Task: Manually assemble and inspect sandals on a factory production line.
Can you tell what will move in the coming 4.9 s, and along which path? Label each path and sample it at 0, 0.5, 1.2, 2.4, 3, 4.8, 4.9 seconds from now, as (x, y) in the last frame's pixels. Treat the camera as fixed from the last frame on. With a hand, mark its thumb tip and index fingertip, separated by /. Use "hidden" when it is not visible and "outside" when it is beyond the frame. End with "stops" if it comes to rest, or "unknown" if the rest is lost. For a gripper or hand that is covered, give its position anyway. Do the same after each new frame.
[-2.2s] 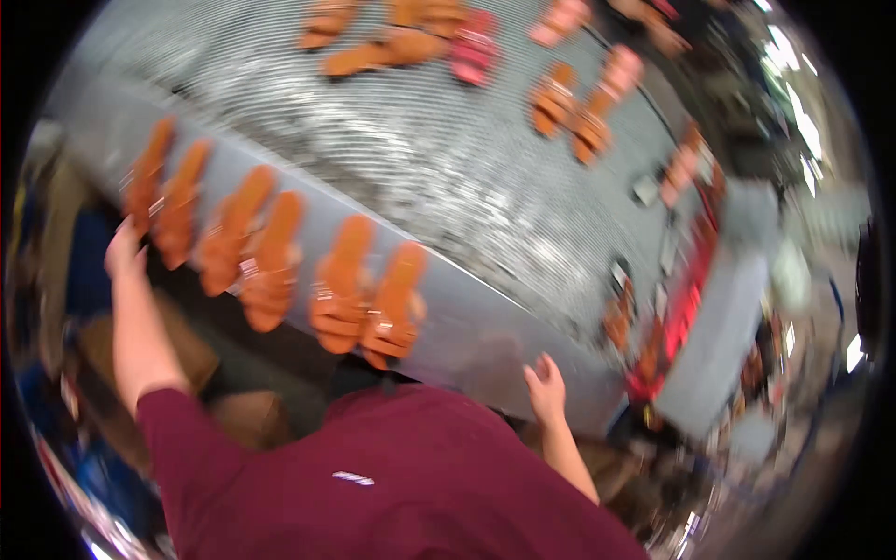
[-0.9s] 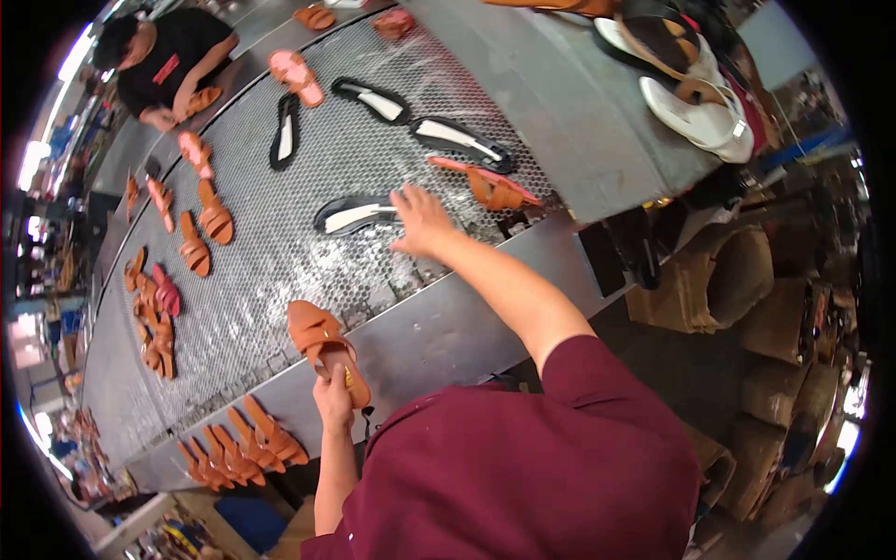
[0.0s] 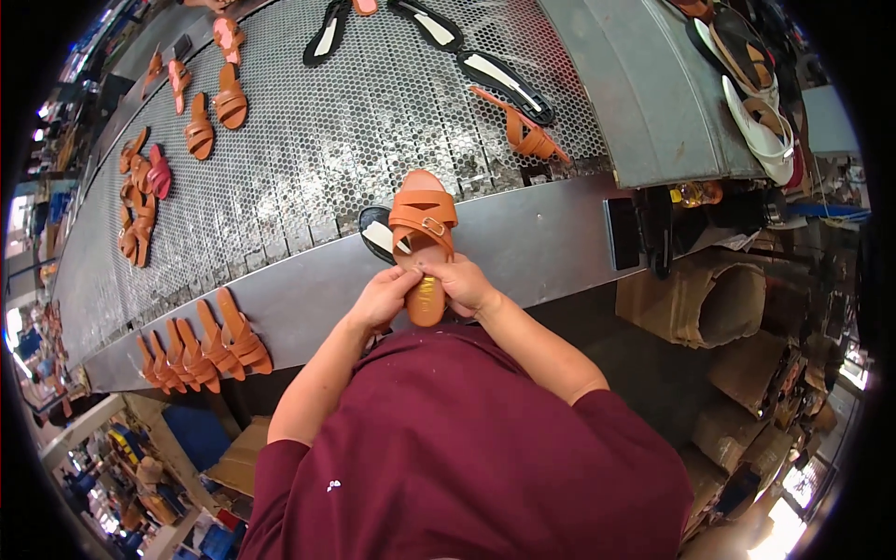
tan buckled sandal upper: (423, 238) (480, 248) (417, 224) (433, 215) (443, 224) (492, 232) (468, 227)
black sandal sole: (377, 234) (412, 256) (390, 170) (421, 173) (421, 191) (511, 233) (519, 234)
left hand: (414, 266)/(424, 265) (383, 222)/(364, 218) (373, 181)/(386, 166) (408, 189)/(408, 177) (418, 208)/(417, 203) (475, 261)/(480, 227) (503, 271)/(521, 235)
right hand: (423, 258)/(412, 255) (496, 269)/(489, 259) (436, 254)/(427, 252) (448, 256)/(446, 256) (457, 257)/(452, 258) (510, 258)/(515, 265) (512, 259)/(515, 261)

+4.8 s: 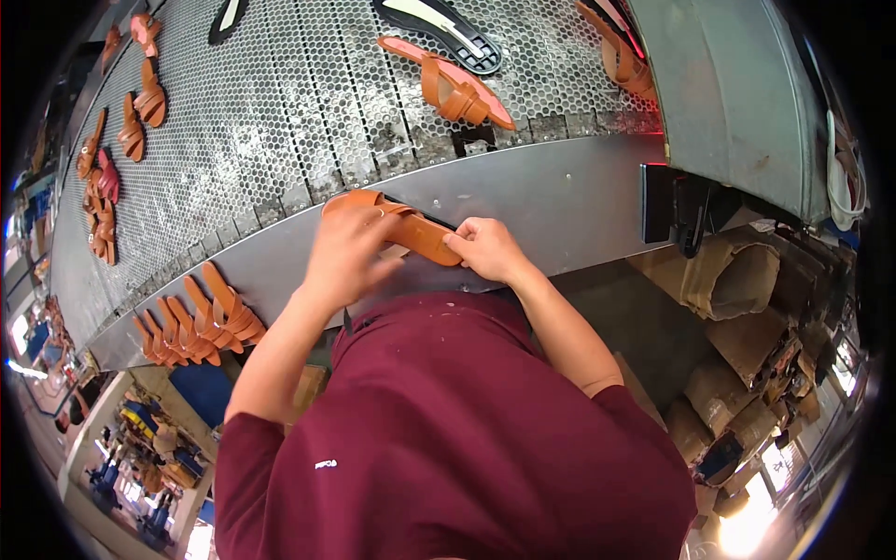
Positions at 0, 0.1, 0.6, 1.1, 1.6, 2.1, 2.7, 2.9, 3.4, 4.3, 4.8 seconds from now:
tan buckled sandal upper: (403, 228) (372, 225) (448, 236) (463, 237) (491, 223) (489, 221) (501, 200) (511, 195) (529, 193) (524, 163) (240, 25)
black sandal sole: (434, 223) (443, 225) (478, 237) (489, 239) (508, 224) (521, 153) (524, 111) (529, 105) (523, 110) (517, 82) hidden
left hand: (393, 256)/(394, 219) (431, 264)/(450, 222) (438, 263)/(463, 218) (448, 266)/(472, 214) (476, 254)/(487, 203) (517, 180)/(506, 171) (514, 135)/(504, 134) (495, 136)/(488, 130) (502, 205)/(502, 204) (498, 218)/(502, 204) (286, 91)/(273, 91)
right hand: (447, 241)/(458, 245) (448, 243)/(457, 241) (467, 267)/(471, 212) (476, 267)/(476, 208) (495, 229)/(498, 195) (531, 166)/(525, 157) (506, 191)/(492, 188) (520, 184)/(504, 182) (524, 202)/(511, 193) (528, 173)/(512, 161) (500, 89)/(512, 52)

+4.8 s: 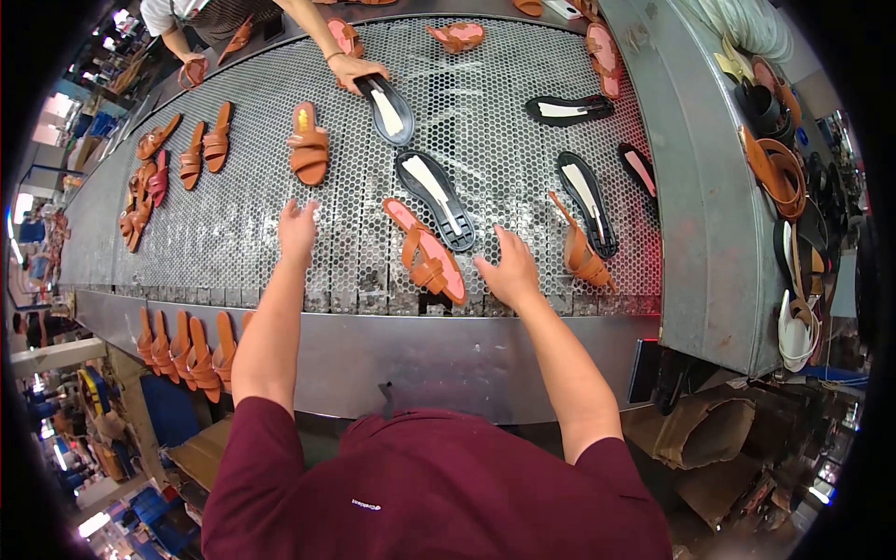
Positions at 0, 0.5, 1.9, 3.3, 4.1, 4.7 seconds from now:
tan buckled sandal upper: (426, 255) (412, 252) (525, 351) (530, 351) (536, 348) (535, 372)
black sandal sole: (435, 199) (449, 194) (491, 337) (535, 306) (522, 300) hidden
left hand: (318, 207)/(310, 200) (443, 291)/(447, 277) (471, 295)/(475, 294) (521, 316)/(521, 300) (496, 322)/(490, 327) (510, 332)/(492, 335)
right hand: (480, 260)/(501, 227) (471, 246)/(484, 211) (525, 370)/(518, 365) (525, 370)/(519, 369) (537, 367)/(528, 363) (535, 384)/(529, 375)

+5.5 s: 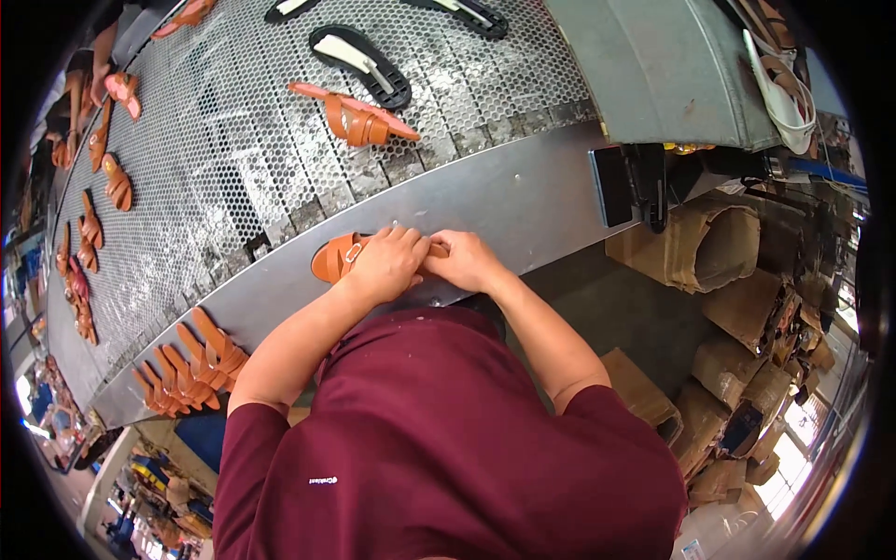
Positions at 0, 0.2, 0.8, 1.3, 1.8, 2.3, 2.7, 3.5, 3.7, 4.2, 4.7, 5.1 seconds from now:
tan buckled sandal upper: (350, 256) (361, 257) (425, 251) (437, 241) (436, 242) (438, 212) (452, 206) (482, 194) (472, 189) (282, 34) (259, 27) (259, 27)
black sandal sole: hidden (449, 263) (456, 247) (468, 232) (469, 176) (458, 123) (465, 113) (487, 112) (477, 108) hidden hidden hidden
tan buckled sandal upper: (356, 118) (356, 118) (356, 118) (356, 118) (356, 118) (356, 118) (356, 118) (356, 118) (356, 118) (356, 118) (347, 128) (355, 182)
black sandal sole: (360, 64) (360, 64) (360, 64) (360, 64) (360, 64) (360, 64) (360, 64) (360, 64) (360, 64) (360, 64) (355, 64) (433, 157)
left hand: (417, 279)/(426, 239) (418, 280)/(429, 243) (419, 273)/(431, 228) (440, 264)/(443, 219) (463, 198)/(456, 193) (450, 143)/(445, 148) (427, 205)/(433, 203) (457, 237)/(465, 219) (475, 248)/(477, 232) (305, 73)/(296, 71) (366, 160)/(368, 142) (296, 184)/(294, 170)
right hand: (426, 258)/(432, 244) (439, 276)/(441, 237) (447, 276)/(440, 222) (456, 236)/(456, 208) (477, 184)/(475, 177) (453, 211)/(446, 211) (467, 202)/(458, 204) (484, 197)/(468, 187) (476, 193)/(462, 185) (479, 168)/(476, 155) (383, 112)/(395, 67) (466, 211)/(467, 167)

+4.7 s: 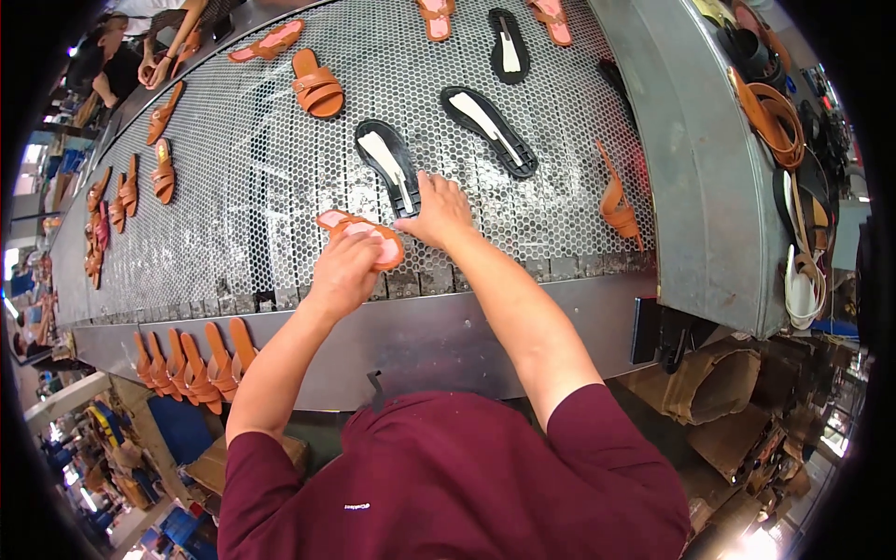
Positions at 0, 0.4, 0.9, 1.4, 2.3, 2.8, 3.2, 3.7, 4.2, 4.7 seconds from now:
tan buckled sandal upper: (363, 238) (355, 295) (487, 328) (497, 317) (487, 319) (492, 319) (498, 318) (502, 319) (516, 323) (526, 336)
black sandal sole: (389, 167) (435, 283) (442, 302) (456, 303) (488, 274) (495, 276) (499, 274) (501, 278) (514, 283) (537, 306)
left hand: (375, 267)/(381, 252) (307, 275)/(310, 260) (429, 284)/(418, 267) (437, 263)/(434, 268) (473, 282)/(472, 262) (477, 283)/(477, 264) (486, 286)/(481, 263) (492, 286)/(489, 286) (496, 289)/(494, 285) (510, 305)/(504, 300)
right hand: (406, 218)/(429, 173) (456, 332)/(468, 292) (498, 359)/(488, 346) (503, 342)/(495, 334) (492, 342)/(484, 339) (497, 336)/(488, 334) (501, 335)/(493, 333) (505, 336)/(496, 333) (520, 337)/(512, 334) (528, 344)/(527, 339)

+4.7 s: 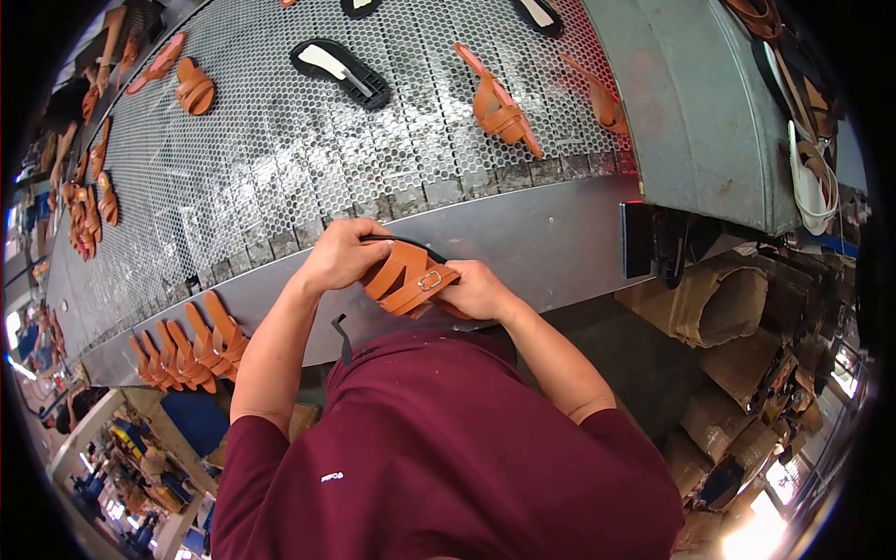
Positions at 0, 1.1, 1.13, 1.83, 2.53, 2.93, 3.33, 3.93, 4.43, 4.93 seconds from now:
tan buckled sandal upper: (412, 280) (462, 260) (466, 260) (483, 257) (485, 260) (507, 235) (526, 231) (538, 218) (487, 173) (480, 168)
black sandal sole: (406, 242) (503, 264) (505, 264) (516, 257) (530, 201) (537, 161) (559, 156) (574, 139) (526, 108) (473, 80)
left hand: (388, 245)/(387, 240) (464, 288)/(485, 249) (465, 286)/(486, 246) (478, 279)/(496, 235) (519, 228)/(507, 226) (526, 195)/(513, 191) (491, 225)/(493, 227) (509, 225)/(518, 220) (498, 230)/(498, 221) (498, 232)/(499, 221)
right hand: (430, 289)/(435, 282) (497, 277)/(507, 233) (496, 279)/(506, 233) (501, 277)/(507, 235) (536, 216)/(530, 205) (514, 235)/(504, 227) (532, 232)/(517, 224) (539, 215)/(525, 210) (514, 245)/(507, 240) (510, 230)/(501, 242)

